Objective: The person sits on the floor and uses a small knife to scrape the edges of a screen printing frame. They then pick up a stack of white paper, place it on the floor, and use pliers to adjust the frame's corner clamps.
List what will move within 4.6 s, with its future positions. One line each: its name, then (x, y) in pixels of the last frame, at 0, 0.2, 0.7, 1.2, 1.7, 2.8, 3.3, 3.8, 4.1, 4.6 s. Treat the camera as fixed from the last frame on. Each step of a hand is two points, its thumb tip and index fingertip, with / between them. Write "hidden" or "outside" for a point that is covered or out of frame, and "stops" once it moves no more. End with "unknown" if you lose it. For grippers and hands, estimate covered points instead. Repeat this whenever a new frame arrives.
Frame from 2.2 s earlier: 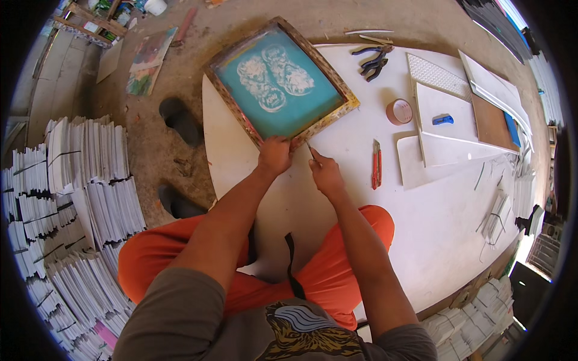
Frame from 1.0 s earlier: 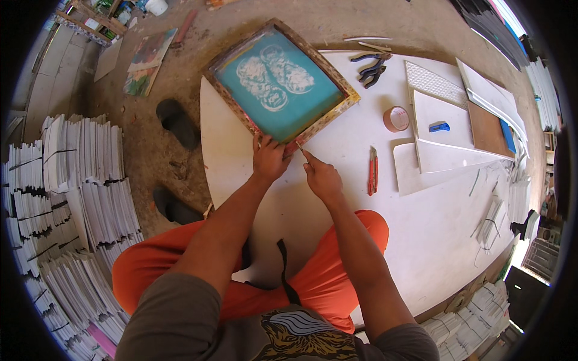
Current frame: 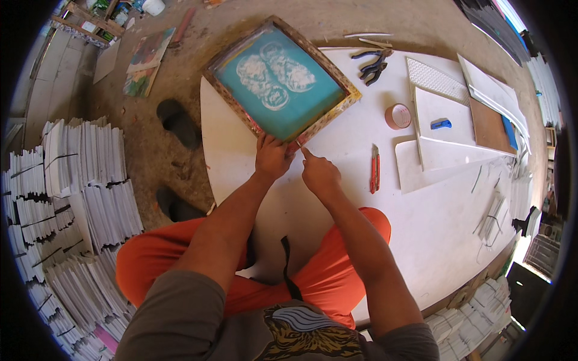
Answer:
wooden screen printing frame with teal mesh: (279, 82) (279, 82) (280, 85) (280, 82) (278, 81) (282, 69) (279, 53) (308, 25) (331, 13) (390, 17)
small screwdriver-like tool with red and black handle: (305, 154) (309, 156) (308, 156) (307, 155) (307, 163) (320, 161) (330, 172) (350, 82) (373, 74) (397, 111)
pliers with blue handles: (374, 55) (374, 55) (374, 55) (374, 55) (374, 55) (374, 55) (374, 55) (374, 55) (388, 51) hidden
pliers with black handles: (373, 71) (373, 71) (373, 71) (373, 71) (373, 71) (373, 71) (373, 71) (373, 71) (396, 69) (395, 67)
left hand: (291, 155)/(290, 142) (291, 156)/(288, 145) (292, 155)/(289, 145) (290, 157)/(289, 145) (290, 157)/(286, 147) (270, 133)/(261, 121) (248, 94)/(239, 88) (271, 56)/(255, 54) (292, 32)/(276, 33) (362, 43)/(355, 26)
right hand: (307, 166)/(306, 150) (311, 167)/(309, 154) (311, 166)/(309, 154) (307, 165)/(306, 150) (303, 163)/(301, 154) (311, 155)/(308, 150) (319, 163)/(316, 160) (346, 91)/(351, 74) (367, 73)/(372, 62) (401, 116)/(402, 103)

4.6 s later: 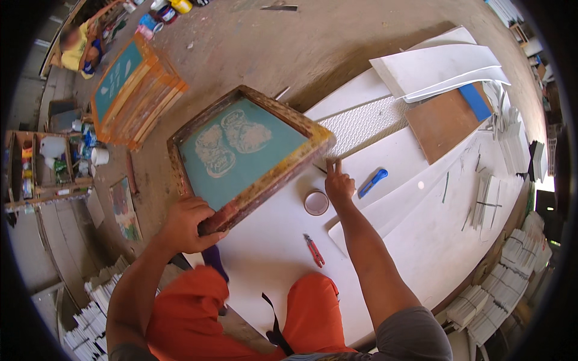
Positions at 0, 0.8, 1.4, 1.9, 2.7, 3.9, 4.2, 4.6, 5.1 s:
wooden screen printing frame with teal mesh: (242, 152) (229, 93) (242, 86) (244, 86) (263, 91) (312, 87) (311, 85) (314, 87) (326, 109)
small screwdriver-like tool with red and black handle: (328, 174) (296, 148) (330, 206) (329, 168) (332, 174) (318, 162) (342, 147) (368, 122) (363, 158)
pliers with black handles: (301, 142) (298, 136) hidden hidden hidden (262, 107) stops
left hand: (221, 237)/(210, 221) (194, 152)/(187, 140) (209, 133)/(201, 124) (208, 135)/(203, 125) (254, 142)/(242, 134) (298, 144)/(295, 132) (300, 144)/(299, 134) (296, 150)/(297, 140) (275, 154)/(282, 144)
right hand: (333, 177)/(331, 161) (293, 150)/(305, 151) (326, 212)/(336, 196) (328, 169)/(335, 159) (337, 163)/(341, 165) (313, 167)/(321, 156) (331, 148)/(344, 144) (366, 118)/(373, 119) (359, 160)/(364, 161)

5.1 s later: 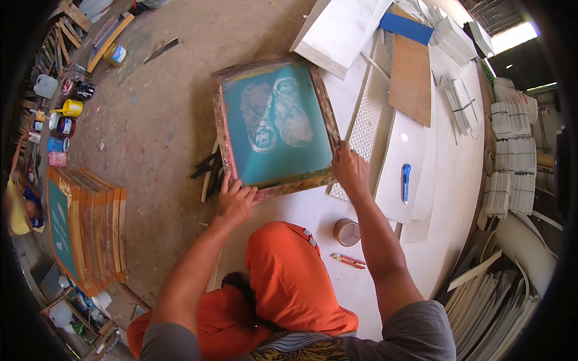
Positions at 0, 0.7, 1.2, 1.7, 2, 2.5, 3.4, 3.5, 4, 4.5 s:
wooden screen printing frame with teal mesh: (275, 125) (298, 131) (300, 128) (305, 122) (306, 119) stops
small screwdriver-like tool with red and black handle: (341, 149) (360, 160) (366, 165) (380, 174) (342, 204) (308, 205) (290, 199) (290, 199) stops
left hand: (254, 202)/(254, 188) (242, 188)/(245, 172) (252, 189)/(252, 173) (267, 185)/(264, 170) (267, 181)/(264, 168) (273, 171)/(268, 161) (275, 178)/(274, 165) stops
right hand: (339, 154)/(344, 151) (352, 165)/(363, 161) (352, 169)/(369, 163) (368, 177)/(386, 170) (335, 207)/(345, 198) (304, 214)/(311, 202) (286, 208)/(292, 195) (286, 208)/(293, 195) (288, 207)/(293, 193) (282, 205)/(289, 192)

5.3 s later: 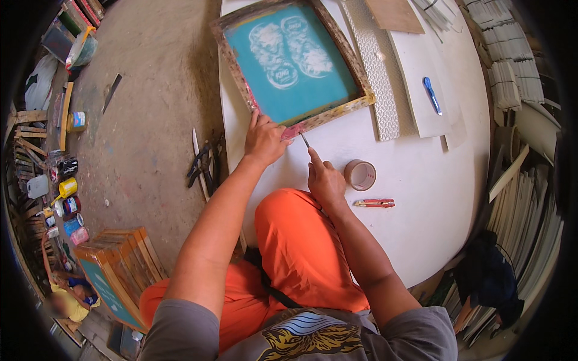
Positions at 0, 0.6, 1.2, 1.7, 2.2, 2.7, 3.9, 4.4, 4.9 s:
small screwdriver-like tool with red and black handle: (312, 153) (312, 156) (310, 159) (300, 159) (300, 157) (296, 157) (295, 170) (293, 160) (292, 154)
left hand: (290, 143)/(282, 130) (289, 142)/(282, 127) (280, 150)/(274, 131) (274, 151)/(273, 129) (280, 145)/(274, 131) stops
right hand: (313, 167)/(312, 150) (311, 163)/(312, 147) (310, 167)/(311, 149) (300, 172)/(300, 155) (302, 171)/(302, 154) (299, 173)/(299, 157) (295, 166)/(293, 155) stops

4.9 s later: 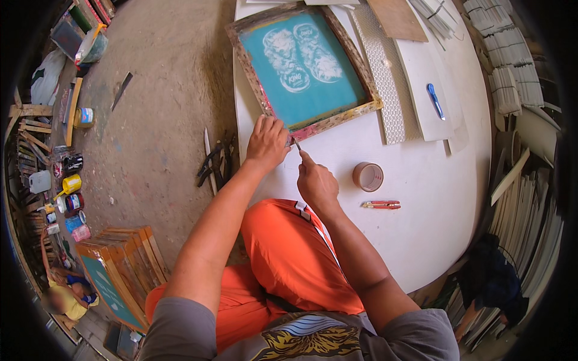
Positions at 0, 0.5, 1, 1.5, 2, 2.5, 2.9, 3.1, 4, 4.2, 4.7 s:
right hand: (303, 167)/(303, 154) (305, 167)/(305, 153) (301, 170)/(301, 153) (301, 169)/(301, 153) (298, 165)/(296, 154) (306, 170)/(304, 152) (305, 167)/(303, 153) (296, 167)/(299, 156) (300, 167)/(300, 152) (291, 166)/(294, 155) (289, 166)/(295, 153)

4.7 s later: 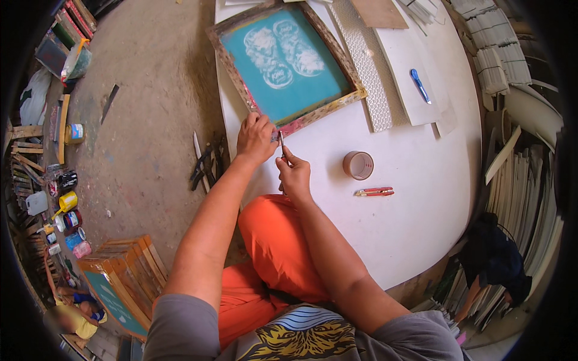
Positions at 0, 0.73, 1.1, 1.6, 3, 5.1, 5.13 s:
wooden screen printing frame with teal mesh: (285, 65) (284, 67) (282, 68) (283, 66) (212, 108) (181, 277) (181, 277)
small screwdriver-like tool with red and black handle: (284, 155) (291, 152) (295, 159) (372, 117) (313, 131) (212, 315) (211, 315)
left hand: (275, 142)/(273, 131) (279, 144)/(274, 131) (279, 146)/(274, 131) (242, 101)/(249, 111) (172, 147)/(185, 149) (242, 339)/(243, 329) (241, 339)/(241, 329)
right hand: (279, 161)/(284, 149) (287, 160)/(291, 143) (295, 158)/(292, 146) (361, 109)/(367, 110) (304, 132)/(310, 141) (217, 321)/(213, 316) (217, 321)/(213, 316)

